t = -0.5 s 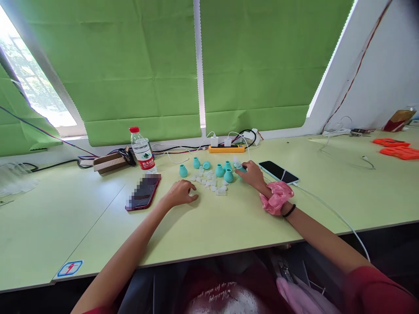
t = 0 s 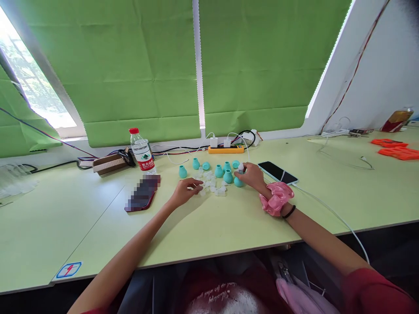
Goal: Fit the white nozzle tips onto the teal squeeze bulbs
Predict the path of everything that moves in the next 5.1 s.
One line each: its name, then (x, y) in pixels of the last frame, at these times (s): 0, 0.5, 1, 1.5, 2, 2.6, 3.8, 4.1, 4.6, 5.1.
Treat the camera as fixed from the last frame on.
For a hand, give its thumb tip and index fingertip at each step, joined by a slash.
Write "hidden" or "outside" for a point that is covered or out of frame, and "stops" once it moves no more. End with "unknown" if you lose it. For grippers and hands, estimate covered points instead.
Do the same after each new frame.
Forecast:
white nozzle cap: hidden (221, 188) (221, 187) (218, 194) (217, 197) (218, 196) (215, 195) (214, 195) (212, 197) (211, 198)
left hand: (203, 187)/(204, 184) (207, 190)/(208, 190) (209, 193)/(212, 191) (206, 194)/(209, 191) (209, 191)/(211, 190) (213, 197)/(216, 193) (210, 196)/(214, 190) (214, 201)/(213, 193) (215, 202)/(210, 197) (216, 202)/(210, 198)
right hand: (235, 173)/(241, 173) (212, 200)/(208, 192) (218, 190)/(217, 186) (216, 198)/(214, 194) (217, 201)/(214, 196) (217, 201)/(214, 197) (214, 200)/(212, 194) (214, 199)/(212, 193) (215, 198)/(211, 197) (215, 199)/(211, 199)

